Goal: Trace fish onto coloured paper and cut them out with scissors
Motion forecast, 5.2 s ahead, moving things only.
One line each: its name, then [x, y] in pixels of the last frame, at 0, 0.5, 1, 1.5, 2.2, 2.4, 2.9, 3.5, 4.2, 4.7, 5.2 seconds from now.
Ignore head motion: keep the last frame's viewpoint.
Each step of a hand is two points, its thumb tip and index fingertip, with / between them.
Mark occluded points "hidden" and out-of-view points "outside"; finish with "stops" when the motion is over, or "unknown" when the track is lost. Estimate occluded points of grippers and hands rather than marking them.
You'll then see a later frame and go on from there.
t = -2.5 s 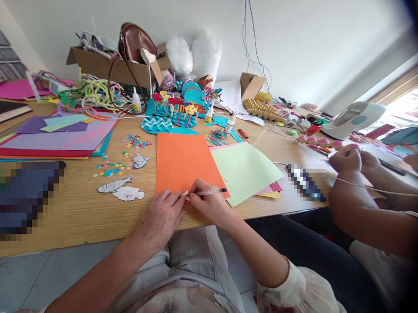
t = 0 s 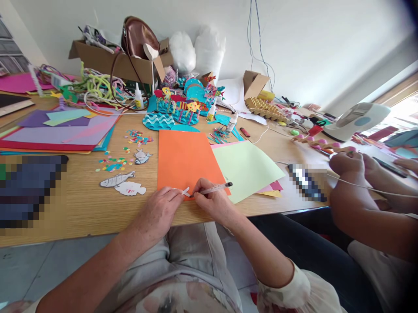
clear pen with black ends: [212, 190] [208, 188] [206, 187] [206, 186] [204, 191] [203, 194] [204, 191] [206, 194] [200, 199] [197, 197] [208, 192]
left hand: [178, 200]/[185, 199] [176, 200]/[186, 198] [174, 200]/[186, 197] [172, 200]/[185, 197] [169, 200]/[184, 198] [170, 199]/[182, 199] [172, 198]/[183, 199] [172, 197]/[181, 201] [171, 198]/[181, 200] [171, 196]/[175, 202] [173, 195]/[179, 198]
right hand: [198, 195]/[196, 197] [194, 193]/[192, 195] [192, 193]/[191, 194] [193, 192]/[191, 194] [189, 195]/[188, 198] [189, 197]/[187, 200] [189, 196]/[187, 199] [190, 197]/[186, 199] [186, 201]/[184, 203] [183, 201]/[181, 202] [189, 195]/[188, 198]

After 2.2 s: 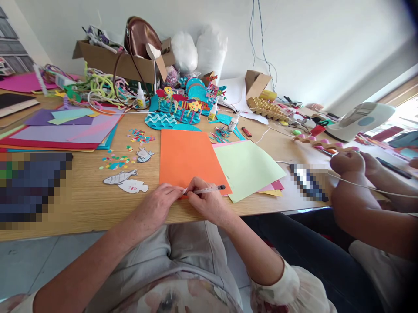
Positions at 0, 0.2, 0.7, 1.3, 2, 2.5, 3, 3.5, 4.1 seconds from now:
clear pen with black ends: [206, 190] [205, 192] [206, 189] [208, 192] [202, 197] [198, 195] [209, 190] [202, 194] [212, 184]
left hand: [171, 198]/[186, 196] [172, 197]/[184, 197] [174, 196]/[185, 197] [174, 195]/[183, 198] [173, 196]/[183, 198] [173, 194]/[177, 199] [175, 193]/[181, 196] [171, 194]/[182, 196] [167, 190]/[177, 198]
right hand: [190, 193]/[190, 196] [191, 195]/[189, 197] [191, 194]/[189, 196] [191, 195]/[188, 197] [188, 199]/[185, 201] [184, 198]/[183, 200] [190, 193]/[190, 196] [188, 186]/[186, 185] [192, 188]/[190, 190]

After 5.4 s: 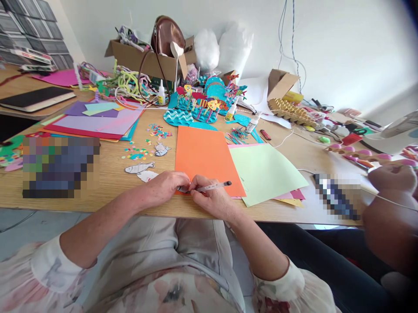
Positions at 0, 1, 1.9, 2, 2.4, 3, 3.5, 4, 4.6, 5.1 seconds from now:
clear pen with black ends: [210, 187] [204, 188] [201, 188] [200, 189] [199, 189] [240, 192] [219, 202] [221, 202] [222, 203] [229, 199]
slim white paper fish template: [185, 189] hidden hidden hidden hidden [189, 188] [192, 188] [191, 186] [146, 164] [140, 168]
left hand: [179, 187]/[188, 195] [180, 185]/[181, 193] [180, 180]/[180, 187] [180, 180]/[180, 187] [178, 180]/[178, 186] [179, 183]/[187, 187] [183, 190]/[190, 190] [182, 188]/[187, 188] [138, 165]/[146, 165] [170, 195]/[182, 187]
right hand: [195, 193]/[191, 195] [189, 191]/[187, 194] [185, 190]/[183, 192] [185, 190]/[182, 192] [183, 189]/[181, 191] [215, 185]/[211, 187] [209, 194]/[204, 184] [211, 192]/[206, 184] [212, 192]/[208, 185] [217, 189]/[212, 182]

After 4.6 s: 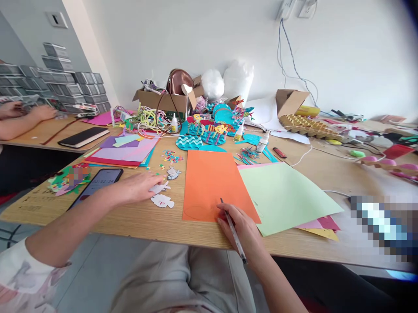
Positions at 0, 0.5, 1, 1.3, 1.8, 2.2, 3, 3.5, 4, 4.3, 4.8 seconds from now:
clear pen with black ends: [233, 231] [240, 227] [223, 227] [218, 225] [216, 225] [215, 226] [220, 227] [216, 226] [220, 229] stops
left hand: [152, 189]/[159, 188] [180, 220]/[192, 212] [180, 216]/[192, 220] [181, 220]/[193, 221] stops
right hand: [222, 218]/[217, 209] [226, 215]/[221, 207] [207, 217]/[205, 219] [204, 216]/[200, 215] [204, 216]/[199, 216] [204, 216]/[199, 216] [206, 217]/[203, 220] [204, 216]/[199, 216] [207, 221]/[203, 224] [207, 221]/[204, 225] [206, 218]/[204, 221]

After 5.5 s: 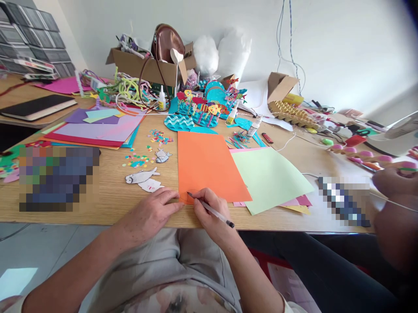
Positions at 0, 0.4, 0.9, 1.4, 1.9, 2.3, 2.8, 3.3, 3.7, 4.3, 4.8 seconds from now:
right hand: [198, 201]/[194, 202] [201, 205]/[198, 208] [201, 205]/[198, 209] [198, 199]/[193, 200] [201, 204]/[199, 208] [202, 204]/[200, 209] [199, 204]/[196, 207] stops

